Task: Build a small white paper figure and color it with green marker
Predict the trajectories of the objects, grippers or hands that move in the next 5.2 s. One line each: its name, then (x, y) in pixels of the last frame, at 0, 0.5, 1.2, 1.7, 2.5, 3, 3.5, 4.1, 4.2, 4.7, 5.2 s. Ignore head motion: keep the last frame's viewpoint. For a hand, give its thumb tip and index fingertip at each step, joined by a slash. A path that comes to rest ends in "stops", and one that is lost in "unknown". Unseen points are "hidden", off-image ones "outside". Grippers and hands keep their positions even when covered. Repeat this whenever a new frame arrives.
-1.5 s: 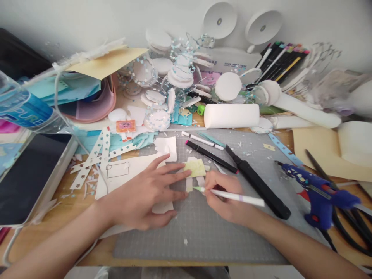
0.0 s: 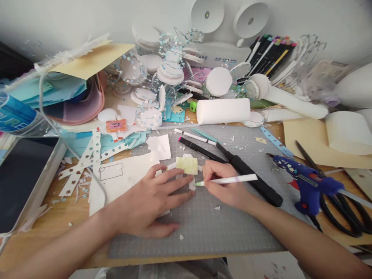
white marker with green tip: (227, 181) (223, 183) (225, 184) (227, 183) (223, 183) (233, 174) (296, 238) (273, 239) (272, 237) (259, 230) outside
small white marker cap: hidden hidden hidden hidden hidden hidden hidden hidden hidden (121, 272) (150, 256)
left hand: (178, 224)/(197, 196) (178, 224)/(197, 196) (177, 225)/(197, 196) (177, 225)/(196, 196) (176, 225)/(197, 197) (175, 220)/(194, 198) (73, 214)/(74, 204) (128, 202)/(135, 201) (128, 210)/(135, 205) outside/(131, 264) (154, 267)/(163, 250)
right hand: (206, 183)/(212, 187) (205, 185)/(211, 189) (206, 187)/(213, 191) (207, 185)/(214, 189) (204, 185)/(209, 188) (213, 182)/(221, 183) (267, 220)/(268, 228) (253, 225)/(251, 221) (254, 226)/(248, 216) (252, 228)/(247, 219) outside

